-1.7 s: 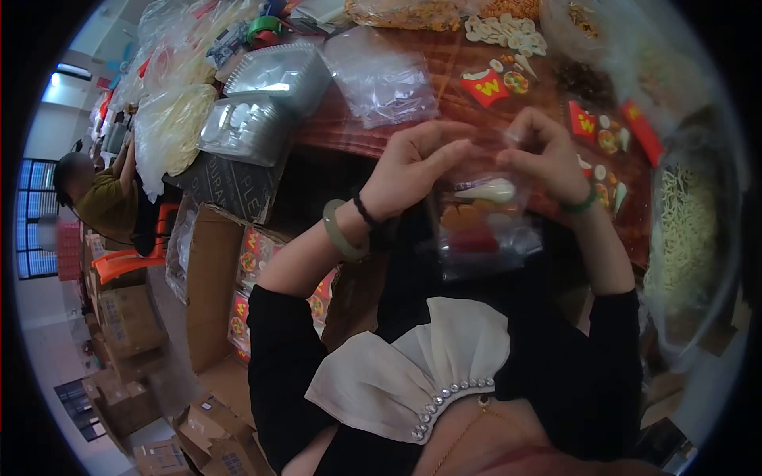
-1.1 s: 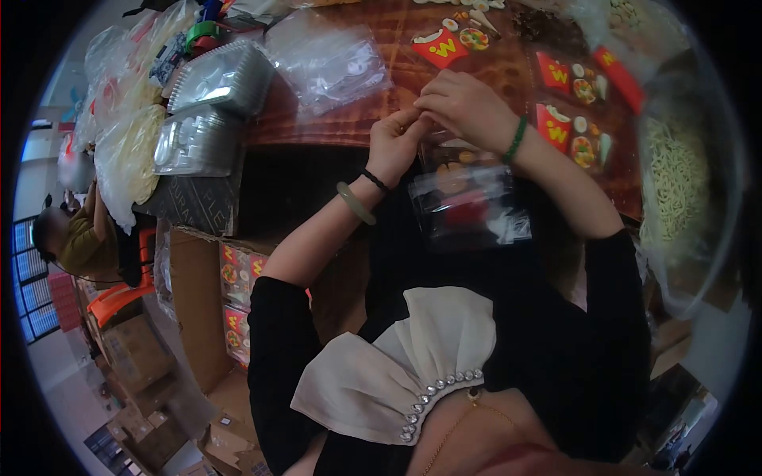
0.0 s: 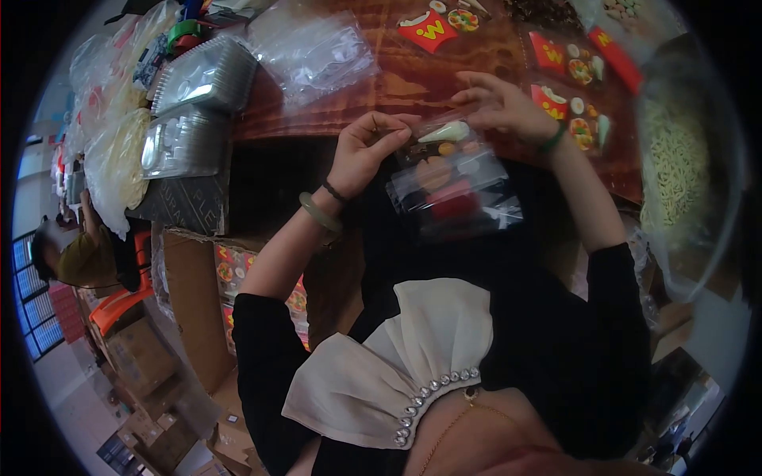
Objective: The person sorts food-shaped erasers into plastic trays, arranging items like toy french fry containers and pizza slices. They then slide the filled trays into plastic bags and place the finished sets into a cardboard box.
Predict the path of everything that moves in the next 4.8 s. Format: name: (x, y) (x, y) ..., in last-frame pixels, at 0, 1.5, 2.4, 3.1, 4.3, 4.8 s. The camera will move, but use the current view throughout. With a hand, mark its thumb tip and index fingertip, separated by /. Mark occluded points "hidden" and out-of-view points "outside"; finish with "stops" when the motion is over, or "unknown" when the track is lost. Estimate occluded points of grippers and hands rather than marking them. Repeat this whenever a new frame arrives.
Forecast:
bagged tray of food erasers: (448, 170) (451, 142) (470, 194) (470, 194) (452, 198) (451, 183)
clear plastic bag: hidden (387, 185) (344, 47) (306, 41) (305, 49) (305, 49)
left hand: (404, 134)/(405, 128) (347, 196)/(361, 180) (309, 78)/(328, 66) (326, 63)/(308, 43) (428, 251)/(424, 245) (378, 186)/(366, 152)
right hand: (470, 110)/(464, 103) (500, 116)/(495, 110) (432, 33)/(417, 62) (330, 16)/outside (443, 181)/(435, 141) (190, 99)/(198, 82)

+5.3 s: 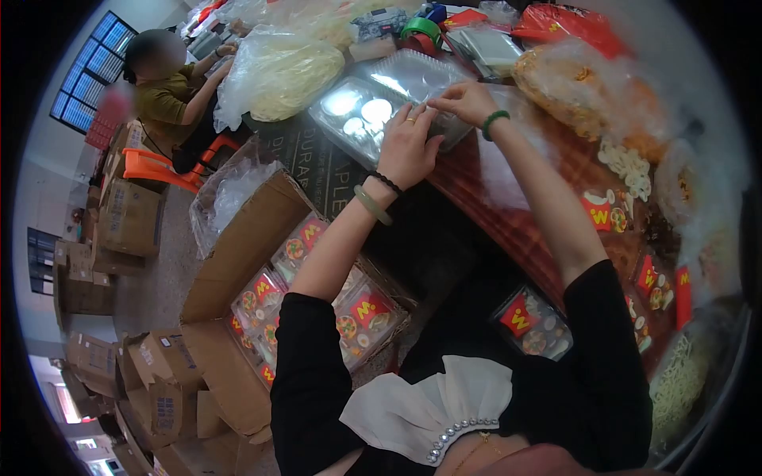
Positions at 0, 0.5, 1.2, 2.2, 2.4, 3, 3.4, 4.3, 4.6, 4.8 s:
clear tray of food erasers: (608, 212) (608, 212) (608, 212) (588, 219) (589, 222) (590, 228) (588, 228) (571, 224) stops
clear plastic tray lid: (421, 83) (422, 82) (598, 164) (594, 220) (594, 223) (595, 228) (593, 228) (577, 225) stops
left hand: (438, 137)/(434, 109) (430, 125)/(430, 117) (553, 130)/(554, 126) (519, 190)/(519, 176) (522, 180)/(522, 174) (527, 172)/(523, 166) (532, 177)/(522, 172) (536, 182)/(529, 172) (541, 177)/(539, 173) (547, 186)/(550, 180)
right hand: (428, 104)/(438, 103) (436, 111)/(443, 107) (635, 169)/(635, 145) (586, 247)/(599, 193) (585, 253)/(595, 200) (589, 254)/(600, 206) (585, 258)/(596, 205) (575, 249)/(573, 200) (573, 244)/(572, 197) (570, 247)/(574, 189)

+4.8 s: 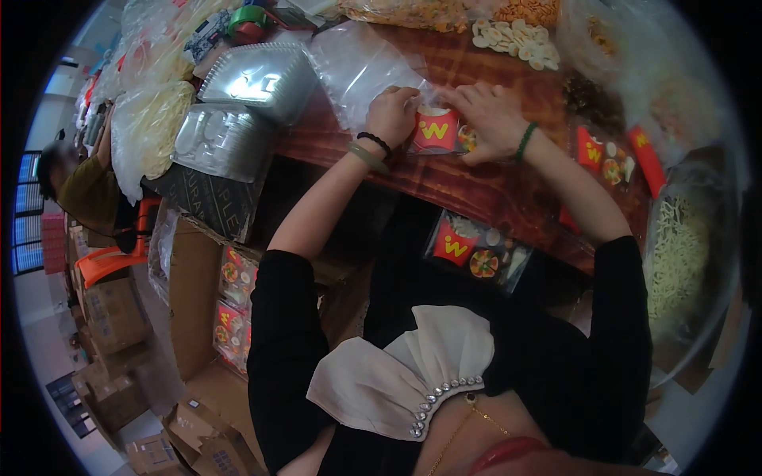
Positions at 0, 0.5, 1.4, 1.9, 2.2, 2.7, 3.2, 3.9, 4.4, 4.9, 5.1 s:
clear tray of food erasers: (456, 130) (458, 123) (442, 115) (443, 109) (444, 114) (458, 120) (456, 119) (462, 116) (481, 128) (463, 128) (466, 128)
clear plastic tray lid: (456, 130) (458, 123) (443, 115) (444, 109) (444, 114) (458, 120) (456, 119) (462, 116) (481, 128) (463, 128) (466, 128)
clear plastic bag: (374, 81) (379, 78) (383, 78) (378, 74) (375, 76) (375, 76) (374, 77) (387, 81) (392, 90) (386, 83) (387, 83)
left hand: (413, 101)/(416, 93) (398, 117)/(394, 114) (417, 125)/(412, 126) (425, 117)/(431, 104) (431, 112)/(435, 102) (428, 105)/(440, 97) (445, 116)/(459, 103) (410, 93)/(414, 84) (399, 84)/(388, 82) (401, 90)/(394, 84) (413, 98)/(399, 88)
right hand: (468, 155)/(443, 91) (462, 147)/(451, 94) (431, 139)/(455, 86) (432, 133)/(456, 87) (442, 142)/(456, 81) (477, 155)/(462, 104) (475, 154)/(463, 100) (450, 147)/(454, 88) (480, 154)/(468, 94) (469, 153)/(444, 101) (470, 152)/(445, 100)

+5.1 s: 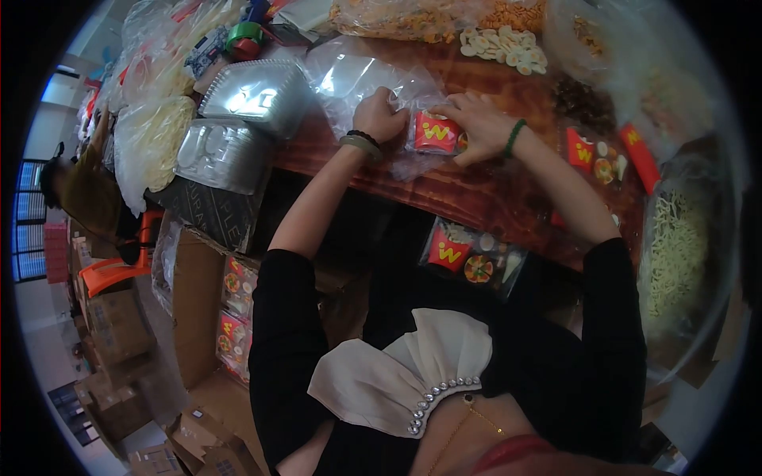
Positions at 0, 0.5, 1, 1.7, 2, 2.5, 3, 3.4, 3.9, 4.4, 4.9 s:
clear tray of food erasers: (455, 136) (452, 125) (453, 123) (430, 114) (470, 136) (443, 106) (469, 256) (468, 251) (464, 249) stops
clear plastic tray lid: (455, 136) (452, 125) (453, 123) (430, 114) (470, 136) (443, 106) hidden hidden hidden hidden hidden
clear plastic bag: (379, 95) (377, 94) (376, 94) (380, 85) (452, 121) (443, 106) (469, 244) (469, 244) (465, 241) stops
left hand: (403, 109)/(390, 100) (397, 100)/(392, 94) (417, 106)/(414, 105) (425, 127)/(424, 122) (441, 124)/(445, 101) (502, 150)/(520, 136) (437, 173)/(454, 176) (442, 174)/(453, 171) (436, 187)/(448, 185) (436, 187)/(445, 182) (429, 212)/(429, 197)
right hand: (460, 159)/(434, 109) (463, 149)/(430, 104) (450, 142)/(436, 75) (421, 135)/(432, 80) (504, 179)/(483, 132) (488, 123)/(497, 94) (490, 167)/(501, 173) (443, 173)/(440, 162) (490, 124)/(488, 120) (452, 160)/(451, 155) (489, 194)/(486, 189)

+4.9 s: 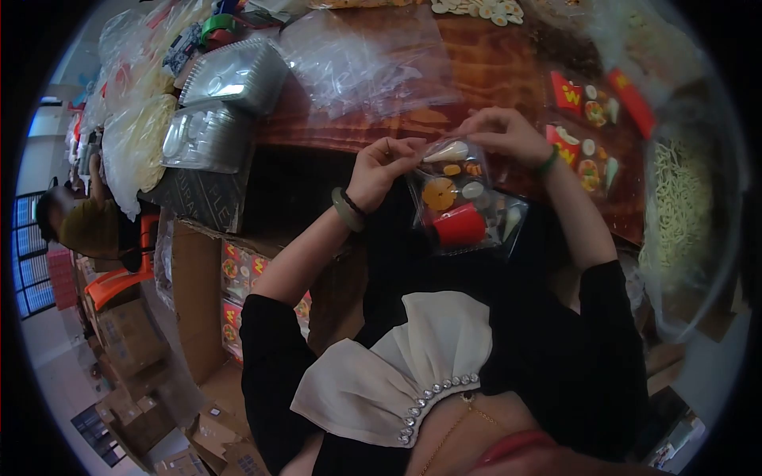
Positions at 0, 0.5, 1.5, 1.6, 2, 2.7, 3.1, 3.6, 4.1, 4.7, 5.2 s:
clear tray of food erasers: (454, 194) (449, 200) (454, 223) (452, 234) (451, 214) stops
clear plastic bag: (454, 194) (449, 200) (454, 223) (452, 234) (451, 214) stops
left hand: (413, 161)/(412, 146) (419, 185)/(423, 162) (430, 209)/(406, 182) (424, 229)/(402, 197) (324, 152)/(309, 131) (242, 115)/(218, 96) (232, 113)/(210, 94) (222, 116)/(198, 101) (225, 108)/(198, 93) (214, 110)/(189, 99) (212, 112)/(184, 101)
right hand: (475, 137)/(471, 132) (490, 150)/(489, 152) (468, 233)/(481, 192) (462, 240)/(469, 196) (218, 100)/(230, 78) (226, 89)/(240, 80) (223, 90)/(243, 82) stops

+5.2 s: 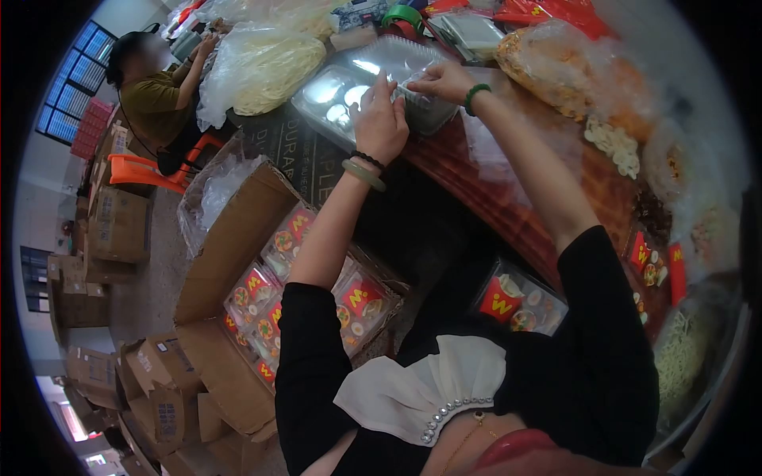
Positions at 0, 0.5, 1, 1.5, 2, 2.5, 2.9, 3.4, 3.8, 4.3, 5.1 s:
clear tray of food erasers: (637, 303) (637, 303) (637, 303) (637, 303) (637, 303) (630, 307) (608, 281) (602, 274) stops
clear plastic tray lid: (402, 68) (403, 68) (406, 65) (408, 64) (617, 203) (637, 307) (616, 284) (610, 276) stops
clear plastic bag: (522, 139) (522, 139) (522, 139) (522, 139) (522, 139) (522, 139) (523, 146) (525, 150) (517, 144) (522, 148) (518, 166)
right hand: (407, 87)/(420, 90) (410, 86)/(420, 90) (416, 89)/(423, 88) (426, 77)/(430, 73) (634, 188)/(634, 161) (618, 337)/(645, 287) (588, 310)/(617, 265) (584, 301)/(609, 257) stops

